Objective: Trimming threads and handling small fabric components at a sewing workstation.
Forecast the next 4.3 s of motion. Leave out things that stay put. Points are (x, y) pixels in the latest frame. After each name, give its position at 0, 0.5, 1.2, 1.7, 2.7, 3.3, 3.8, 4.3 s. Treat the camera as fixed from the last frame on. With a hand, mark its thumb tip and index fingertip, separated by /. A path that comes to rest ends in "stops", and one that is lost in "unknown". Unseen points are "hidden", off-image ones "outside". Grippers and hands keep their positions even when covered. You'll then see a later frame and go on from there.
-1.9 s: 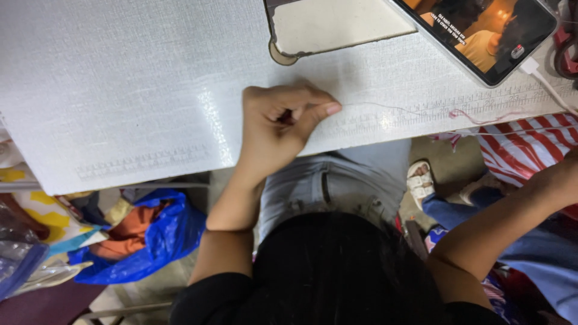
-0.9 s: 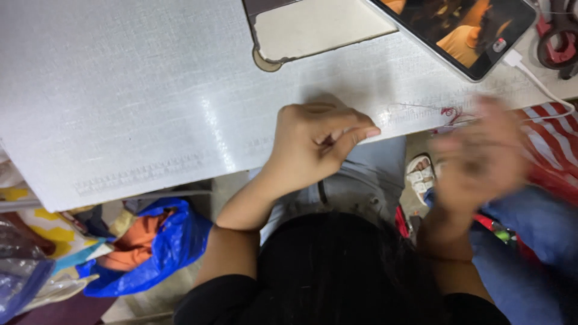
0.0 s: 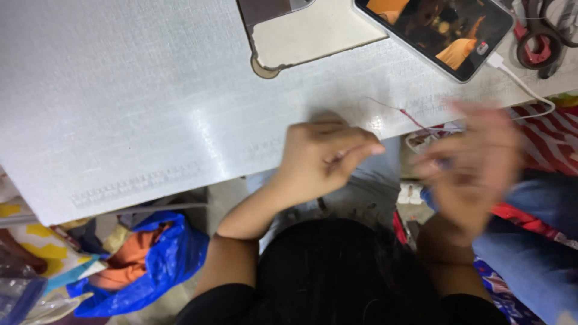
metal bobbin with red thread: (336, 160) (333, 108) (305, 110) (326, 128) (351, 135) (353, 124) (353, 129) (350, 111)
left hand: (374, 145)/(378, 147) (336, 123)/(351, 97) (325, 117)/(317, 103) (341, 142)/(330, 119) (358, 149)/(350, 108) (359, 138)/(350, 103) (356, 143)/(348, 112) (361, 127)/(350, 91)
right hand: (433, 159)/(483, 109) (400, 127)/(394, 125) (388, 107)/(393, 108) (340, 191)/(328, 195) (383, 111)/(378, 112) (392, 93)/(383, 96) (384, 121)/(379, 116) (363, 131)/(359, 137)

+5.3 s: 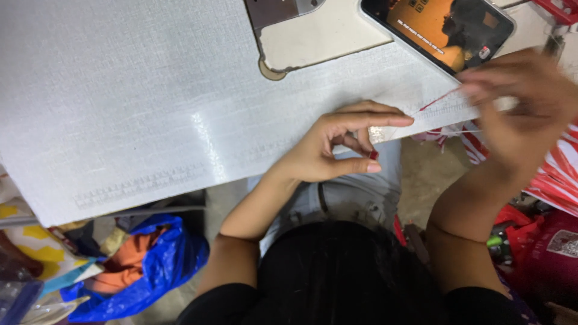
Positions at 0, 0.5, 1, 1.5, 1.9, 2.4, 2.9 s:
metal bobbin with red thread: (373, 155) (364, 151) (363, 152) (359, 156) (291, 104) (287, 95) (287, 95)
tangled length of red thread: (438, 99) (446, 76) (410, 64) (406, 75) (360, 51) (355, 56) (395, 67)
light blue thread snips: hidden hidden (478, 121) (435, 113) (529, 86) (531, 156) (562, 184)
left hand: (383, 170)/(403, 125) (378, 161)/(352, 162) (377, 162)/(356, 162) (373, 169)/(386, 96) (299, 105)/(298, 58) (431, 182)/(451, 146) (389, 108)/(400, 75)

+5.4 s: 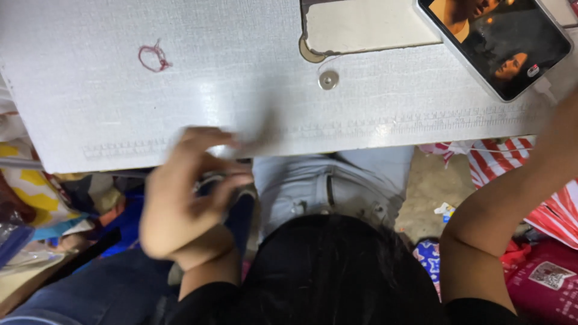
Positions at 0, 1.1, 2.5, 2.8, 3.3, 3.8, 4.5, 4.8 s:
metal bobbin with red thread: (328, 79) (325, 79) (371, 133) (382, 139) (380, 132) (402, 144) (384, 130) (384, 132)
left hand: (247, 171)/(231, 140) (336, 83)/(322, 65) (364, 137)/(376, 120) (374, 143)/(387, 127) (380, 142)/(382, 121) (395, 151)/(401, 129) (379, 137)/(384, 118) (385, 141)/(383, 123)

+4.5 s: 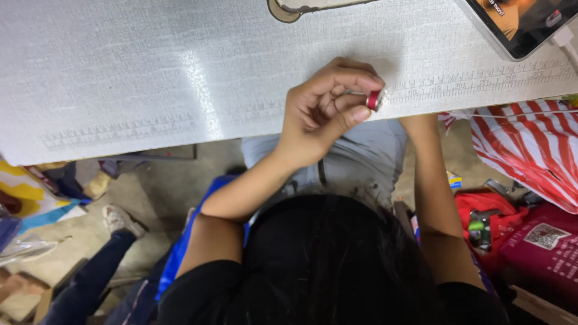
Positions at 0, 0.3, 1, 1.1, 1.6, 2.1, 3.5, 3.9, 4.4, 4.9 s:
metal bobbin with red thread: (375, 100) (375, 103) (408, 135) (404, 137) (404, 115) (408, 129) (414, 109) (404, 98) (404, 138) (406, 125)
left hand: (369, 110)/(374, 86) (376, 114)/(373, 93) (406, 153)/(398, 124) (403, 154)/(392, 122) (401, 131)/(392, 107) (402, 140)/(396, 114) (415, 120)/(418, 96) (404, 113)/(400, 82) (394, 151)/(409, 121) (404, 140)/(407, 113)
right hand: (360, 108)/(357, 99) (342, 108)/(341, 106) (425, 101)/(424, 93) (416, 95)/(417, 90) (395, 174)/(413, 159) (409, 121)/(401, 114) unknown

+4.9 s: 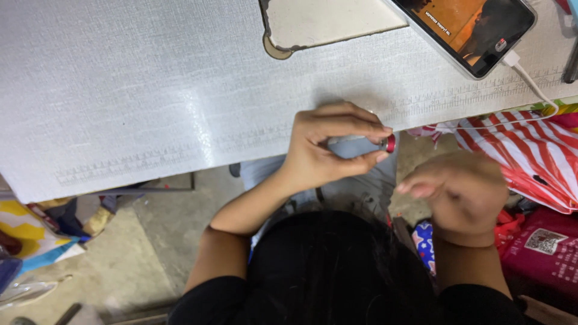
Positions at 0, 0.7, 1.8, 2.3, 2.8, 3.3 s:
metal bobbin with red thread: (388, 144) (394, 157) (362, 160) (345, 147) (369, 158) (382, 156)
left hand: (389, 156)/(387, 133) (390, 165)/(395, 149) (362, 171)/(358, 149) (344, 162)/(339, 135) (368, 164)/(369, 151) (374, 154)/(378, 141)
right hand: (424, 172)/(405, 183) (430, 125)/(421, 134) (382, 126)/(382, 128) (368, 150)/(359, 162) (404, 121)/(402, 124) (389, 136)/(388, 131)

